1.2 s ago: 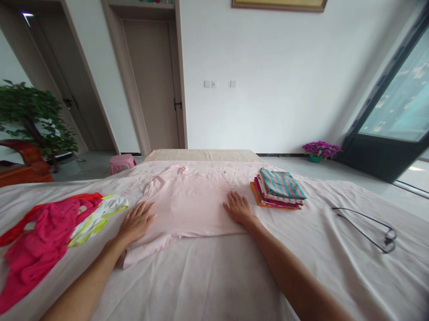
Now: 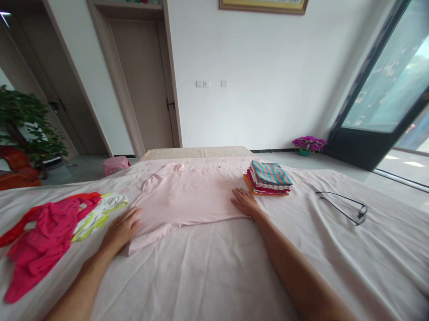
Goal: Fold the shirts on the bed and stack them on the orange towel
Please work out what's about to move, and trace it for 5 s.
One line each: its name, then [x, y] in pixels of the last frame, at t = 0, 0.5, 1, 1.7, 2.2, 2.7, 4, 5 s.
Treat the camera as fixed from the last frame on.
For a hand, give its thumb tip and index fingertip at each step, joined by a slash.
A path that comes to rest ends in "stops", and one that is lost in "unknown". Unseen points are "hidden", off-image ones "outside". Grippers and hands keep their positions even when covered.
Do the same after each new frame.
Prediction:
left hand: [138, 220]/[140, 211] [137, 228]/[144, 227] [140, 242]/[147, 234] [134, 259]/[149, 238] [141, 213]/[140, 209] [149, 224]/[154, 220] unknown
right hand: [233, 200]/[234, 190] [235, 199]/[234, 191] [235, 199]/[234, 192] [235, 199]/[234, 192] [235, 199]/[233, 192] [237, 198]/[233, 193] [232, 200]/[225, 198] [232, 203]/[226, 205]

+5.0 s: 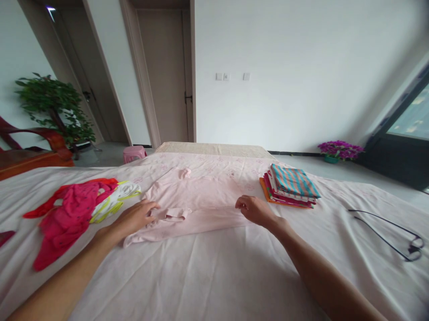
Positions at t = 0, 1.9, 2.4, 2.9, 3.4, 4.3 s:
left hand: [152, 217]/[157, 209] [142, 225]/[136, 226] [139, 216]/[136, 216] [149, 210]/[144, 209] [161, 194]/[160, 196] [146, 240]/[155, 231]
right hand: [246, 209]/[238, 210] [251, 207]/[251, 203] [246, 193]/[246, 192] [245, 196]/[245, 190] [246, 196]/[243, 188] [249, 218]/[237, 213]

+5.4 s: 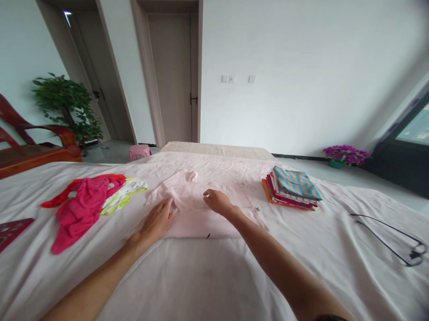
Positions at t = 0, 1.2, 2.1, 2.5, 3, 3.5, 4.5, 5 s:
left hand: [174, 209]/[173, 199] [161, 220]/[159, 206] [159, 219]/[158, 207] [123, 204]/[131, 202] [145, 219]/[150, 211] [164, 209]/[167, 202] [173, 193]/[173, 192] [171, 199]/[176, 201]
right hand: [207, 199]/[205, 196] [206, 212]/[209, 197] [249, 217]/[249, 202] [244, 221]/[242, 206] [244, 221]/[242, 206] [243, 218]/[240, 207] [227, 195]/[224, 190] [231, 191]/[227, 189]

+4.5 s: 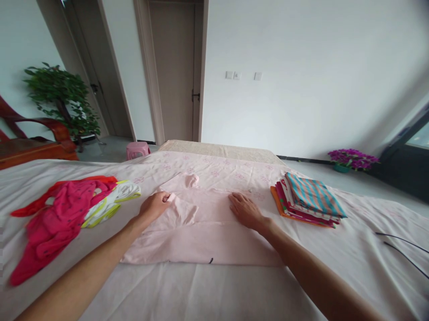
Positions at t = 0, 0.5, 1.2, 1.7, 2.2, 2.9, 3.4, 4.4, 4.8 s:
pale pink T-shirt: [204, 223] [205, 223] [205, 226] [204, 233] [203, 231] [202, 236] [198, 235] stops
left hand: [169, 201]/[170, 199] [166, 211]/[172, 212] [159, 195]/[160, 193] [146, 222]/[152, 216] [163, 212]/[159, 215] [132, 239]/[151, 230] [135, 225]/[145, 220] [147, 191]/[153, 190] [141, 211]/[148, 208]
right hand: [232, 206]/[229, 199] [237, 201]/[232, 197] [248, 194]/[242, 194] [263, 216]/[251, 216] [257, 226]/[243, 221] [215, 229]/[202, 210] [197, 219]/[190, 217] [197, 205]/[194, 204] [198, 221]/[196, 221]

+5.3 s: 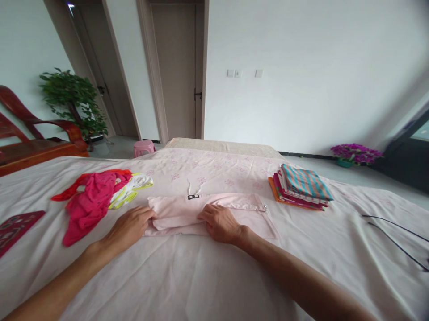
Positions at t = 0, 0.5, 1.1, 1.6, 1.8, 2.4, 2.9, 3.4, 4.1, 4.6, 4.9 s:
pale pink T-shirt: [198, 214] [210, 216] stops
left hand: [145, 220]/[155, 220] [180, 216]/[181, 204] [176, 224]/[181, 208] [170, 220]/[177, 222] [188, 204]/[193, 202] [193, 214]/[192, 198] [167, 212]/[167, 200] [130, 198]/[132, 202] [191, 230]/[196, 216] [194, 226]/[201, 222] [191, 224]/[198, 223]
right hand: [211, 222]/[200, 219] [257, 209]/[248, 206] [268, 214]/[256, 212] [268, 218]/[255, 216] [246, 203]/[235, 198] [233, 209]/[234, 197] [246, 208]/[248, 197] [246, 207]/[248, 197] [270, 201]/[263, 197] [270, 220]/[260, 214] [275, 220]/[262, 218]

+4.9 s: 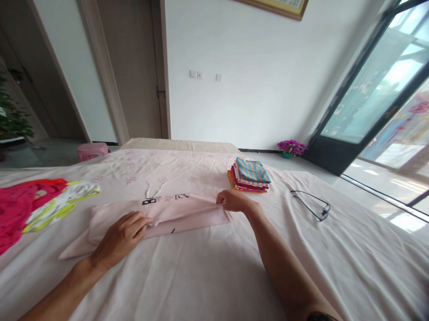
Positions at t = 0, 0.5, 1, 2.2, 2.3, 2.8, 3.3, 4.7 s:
pale pink T-shirt: [169, 214] [172, 214] [172, 214] [166, 214] [163, 215] [144, 219] [142, 218] [140, 216]
left hand: [145, 225]/[154, 223] [156, 206]/[163, 200] [143, 223]/[148, 206] [126, 226]/[130, 210] [126, 226]/[130, 209] [126, 226]/[130, 210] [125, 225]/[130, 211] [168, 228]/[172, 217]
right hand: [228, 206]/[218, 205] [199, 199]/[197, 188] [203, 205]/[203, 194] [211, 201]/[212, 198] [203, 196]/[204, 193] [161, 201]/[167, 189] [171, 191]/[170, 187] [188, 196]/[187, 189]

